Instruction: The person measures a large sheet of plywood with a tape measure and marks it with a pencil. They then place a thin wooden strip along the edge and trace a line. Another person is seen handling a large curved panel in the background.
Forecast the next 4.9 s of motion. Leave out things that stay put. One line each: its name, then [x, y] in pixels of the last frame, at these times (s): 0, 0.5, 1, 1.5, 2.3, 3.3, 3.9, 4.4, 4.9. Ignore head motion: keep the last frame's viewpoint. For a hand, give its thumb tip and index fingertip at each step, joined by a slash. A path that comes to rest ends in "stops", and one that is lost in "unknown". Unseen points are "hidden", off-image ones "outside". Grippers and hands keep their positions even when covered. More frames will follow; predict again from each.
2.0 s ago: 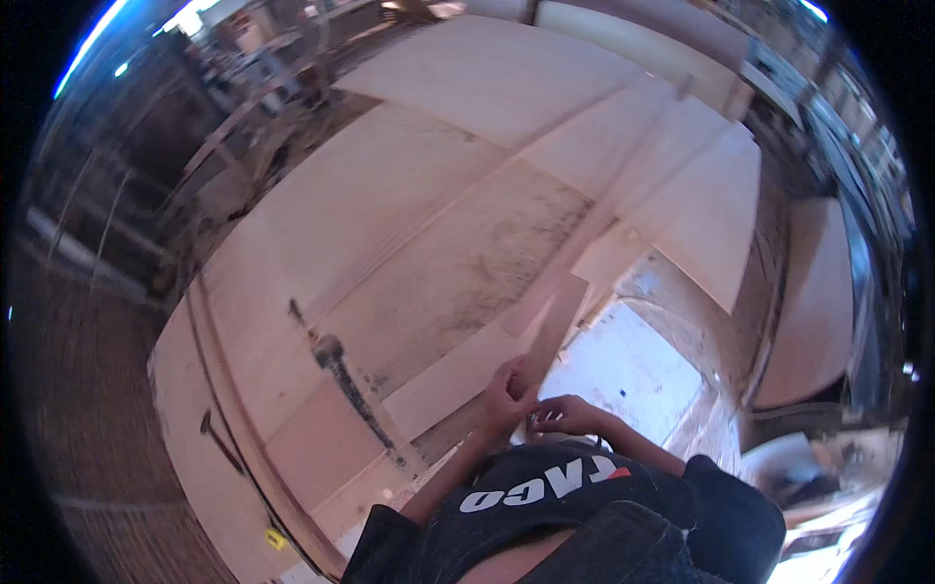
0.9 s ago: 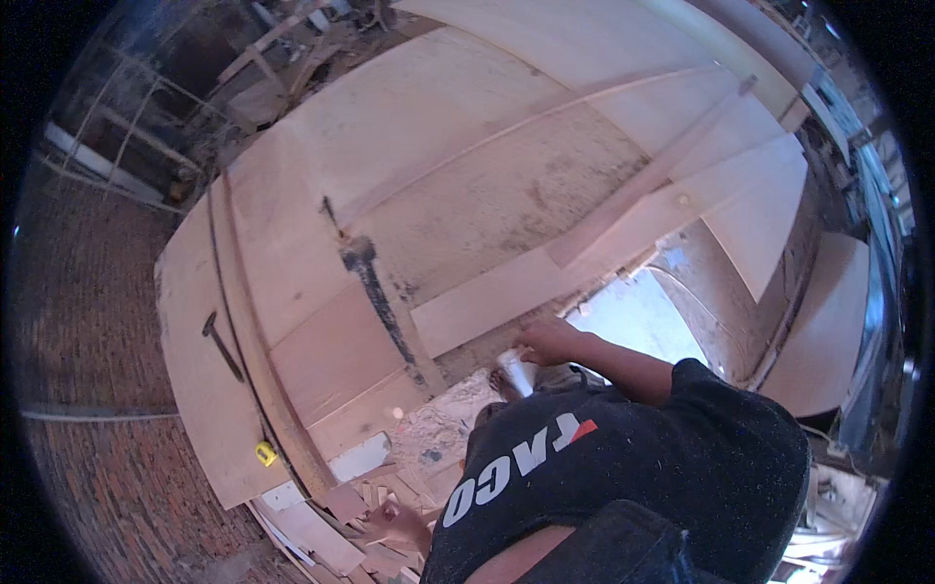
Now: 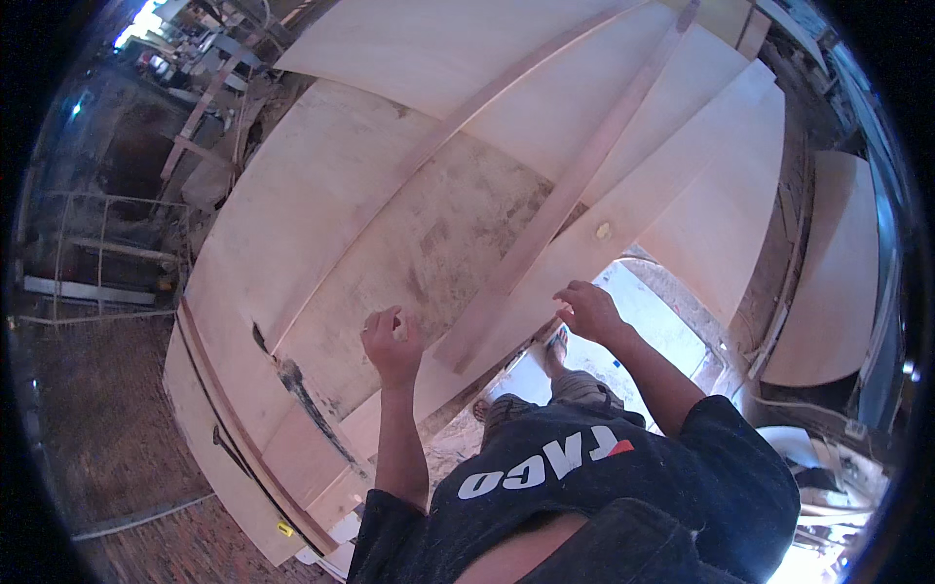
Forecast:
long thin reddish wooden strip: [424, 152] [424, 152] [462, 132] [467, 120] [525, 157] [520, 170] [539, 173] [570, 168] [665, 172]
long thin reddish wooden strip: [570, 187] [587, 167] [606, 167] [606, 153] [620, 167] [590, 211] [592, 206] [679, 225] [739, 223]
left hand: [411, 317]/[402, 313] [418, 281]/[399, 272] [390, 223]/[361, 205] [379, 215]/[365, 205] [467, 267]/[432, 249] [432, 368]/[405, 356] [462, 401]/[441, 382] [592, 324]/[580, 333] [732, 312]/[727, 316]
right hand: [563, 315]/[557, 298] [521, 297]/[499, 275] [538, 305]/[512, 280] [544, 292]/[515, 265] [543, 323]/[528, 304] [527, 308]/[540, 304] [517, 313]/[520, 317] [626, 356]/[625, 335] [718, 349]/[722, 327]

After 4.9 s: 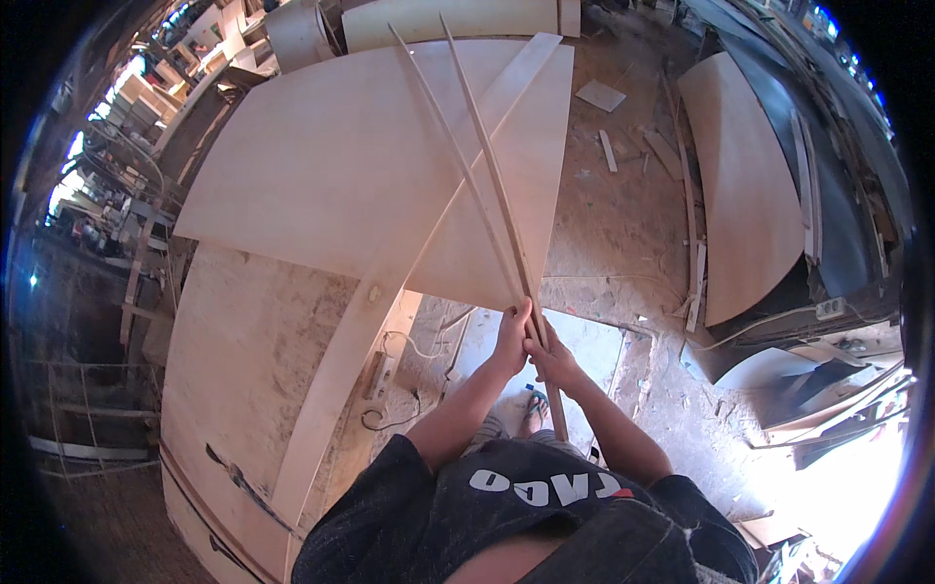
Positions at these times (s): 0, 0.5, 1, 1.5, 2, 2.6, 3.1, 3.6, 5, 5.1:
long thin reddish wooden strip: [478, 197] [533, 193] [545, 187] [559, 165] [494, 184] [476, 193] [470, 182] [468, 141] [423, 151] [419, 141]
long thin reddish wooden strip: [505, 212] [562, 198] [566, 187] [568, 171] [505, 186] [487, 199] [481, 190] [478, 147] [436, 159] [432, 147]
wide pale plywood strip: [375, 289] [375, 289] [375, 289] [375, 289] [375, 289] [375, 289] [395, 302] [502, 318] [366, 426] [345, 396]
left hand: [526, 300]/[534, 305] [548, 292]/[541, 301] [580, 218]/[579, 238] [632, 223]/[609, 229] [591, 227]/[569, 238] [385, 345]/[327, 315] [401, 370]/[352, 345] [519, 407]/[460, 387] [434, 444]/[407, 474] [413, 415]/[387, 446]
right hand: [522, 343]/[538, 317] [611, 378]/[611, 359] [655, 403]/[660, 386] [689, 346]/[687, 335] [682, 327]/[678, 315] [635, 306]/[639, 278] [626, 293]/[624, 258] [585, 211]/[576, 184] [576, 234]/[566, 208] [573, 221]/[563, 195]

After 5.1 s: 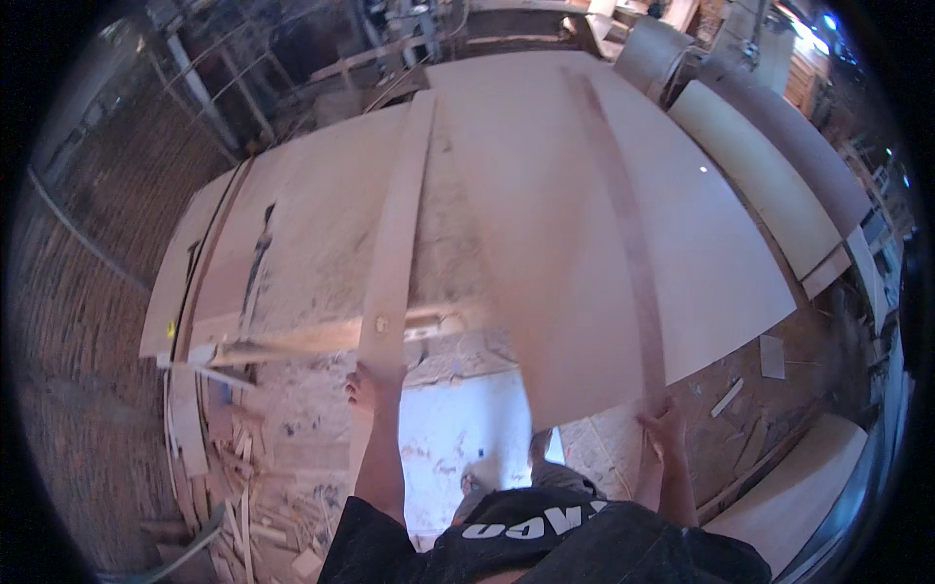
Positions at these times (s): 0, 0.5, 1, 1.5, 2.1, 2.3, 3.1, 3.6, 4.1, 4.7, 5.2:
long thin reddish wooden strip: [634, 241] [637, 220] [631, 219] [618, 210] [630, 238] [631, 231] [625, 215] stops
long thin reddish wooden strip: [636, 255] [637, 233] [631, 231] [619, 225] [633, 255] [631, 247] [623, 227] [621, 221] [622, 223] stops
wide pale plywood strip: [384, 310] [426, 239] [434, 254] [422, 248] [458, 261] [458, 238] [450, 211] [449, 209] [456, 232] [467, 292] [472, 298]
left hand: [401, 374]/[362, 365] [448, 278]/[406, 274] [416, 473]/[386, 480] [443, 487]/[444, 493] [501, 423]/[495, 425] [492, 415]/[468, 423] [495, 387]/[464, 404] [503, 382]/[467, 393] [508, 385]/[467, 391] [512, 378]/[465, 385] [510, 376]/[464, 383]
right hand: [641, 417]/[660, 395] [651, 371]/[668, 347] [637, 335]/[658, 315] [646, 359]/[663, 337] [656, 401]/[672, 380] [660, 382]/[679, 362] [641, 348]/[652, 332] [645, 345]/[656, 330] [646, 344]/[658, 328] stops

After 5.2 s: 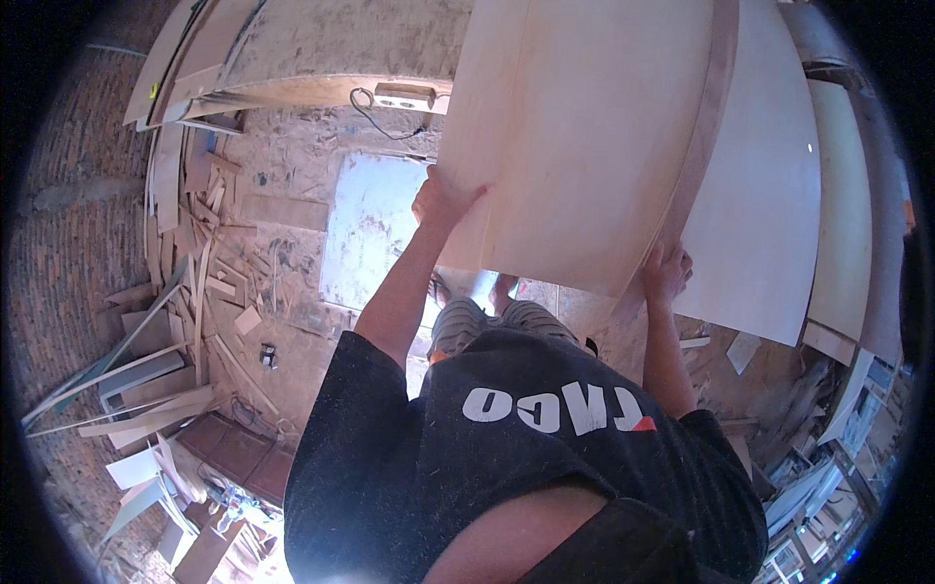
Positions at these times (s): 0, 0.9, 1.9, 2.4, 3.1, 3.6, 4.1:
long thin reddish wooden strip: [711, 105] [715, 101] [704, 231] stops
long thin reddish wooden strip: [704, 123] [706, 114] [691, 247] stops
wide pale plywood strip: [488, 88] outside [475, 108] [489, 94] outside outside outside
left hand: [488, 192]/[437, 177] [457, 164]/[415, 156] [338, 151]/[330, 140] [363, 122]/[355, 112] [470, 7]/outside outside outside
right hand: [656, 244]/[679, 240] [649, 248]/[674, 241] [473, 273]/[481, 272] [479, 266]/[481, 270] [486, 291]/[482, 292] [483, 305]/[479, 307] [479, 307]/[479, 310]

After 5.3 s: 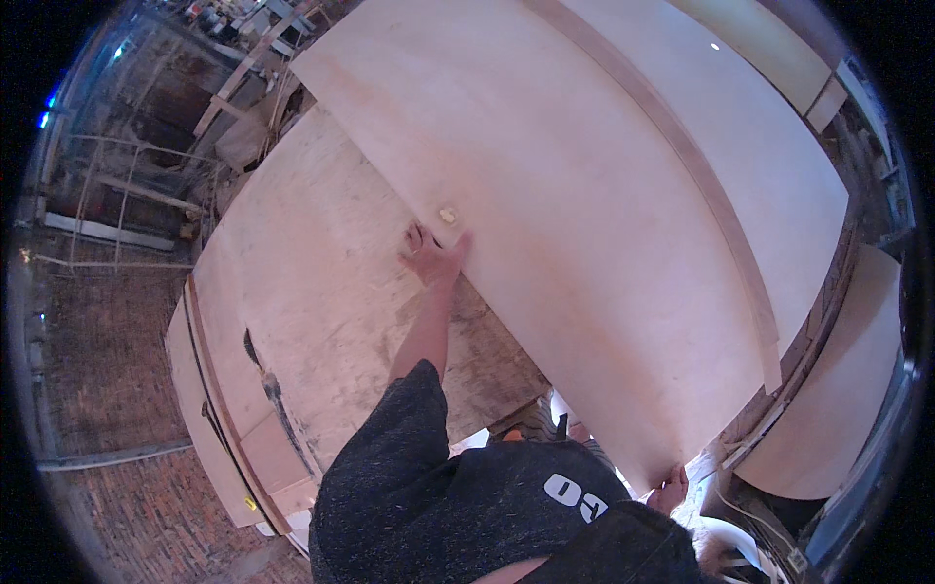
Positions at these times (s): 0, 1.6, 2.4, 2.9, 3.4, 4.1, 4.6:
dark pencil: hidden hidden hidden hidden [246, 489] [254, 470] [233, 485]
left hand: [470, 237]/[419, 225] [506, 500]/[493, 496] [446, 514]/[439, 513] [393, 546]/[396, 547] [260, 510]/[258, 510] [265, 476]/[263, 477] [247, 486]/[250, 488]
right hand: [676, 466]/[679, 463] [692, 450]/[690, 443] [617, 470]/[622, 464] [554, 429]/[554, 424] [518, 435]/[525, 433] [448, 493]/[455, 490] [416, 495]/[429, 488]

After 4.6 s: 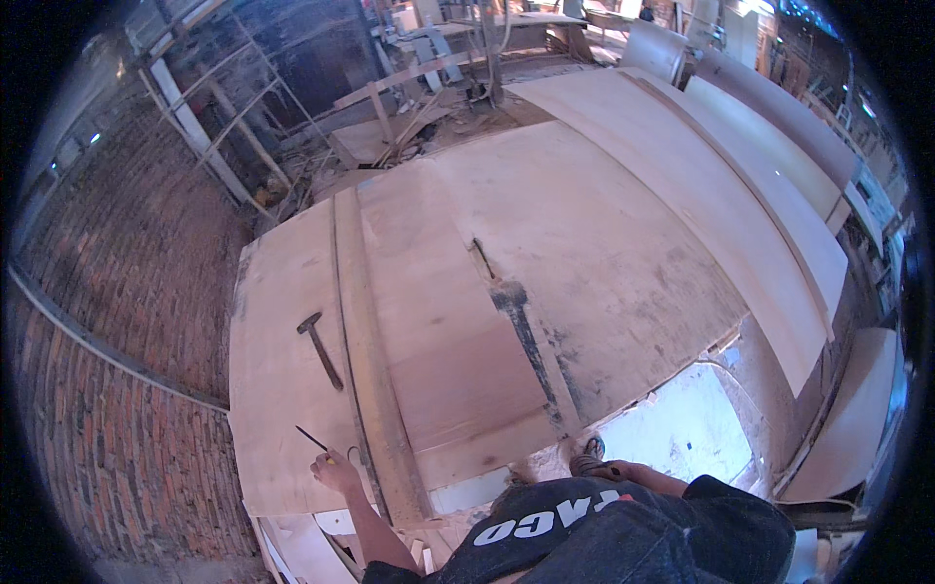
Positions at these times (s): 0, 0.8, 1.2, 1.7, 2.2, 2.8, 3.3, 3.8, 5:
yellow tape measure: hidden [641, 385] [750, 396] [780, 374] [793, 366] [803, 372] [804, 374] [809, 353] [812, 348]
dark pencil: [313, 439] [655, 354] [769, 381] [816, 394] [813, 373] [819, 366] [808, 360] [806, 341] [806, 337]
left hand: [332, 449]/[329, 456] [651, 381]/[641, 383] [755, 401]/[749, 398] [785, 380]/[779, 382] [794, 353]/[791, 356] [789, 354]/[788, 360] [798, 346]/[793, 359] [800, 355]/[792, 359] [806, 348]/[799, 346]
right hand: [591, 474]/[595, 472] [685, 451]/[681, 449] [759, 397]/[750, 394] [804, 405]/[802, 402] [807, 386]/[804, 378] [812, 388]/[808, 363] [804, 382]/[797, 371] [808, 361]/[803, 350] [813, 349]/[799, 346]

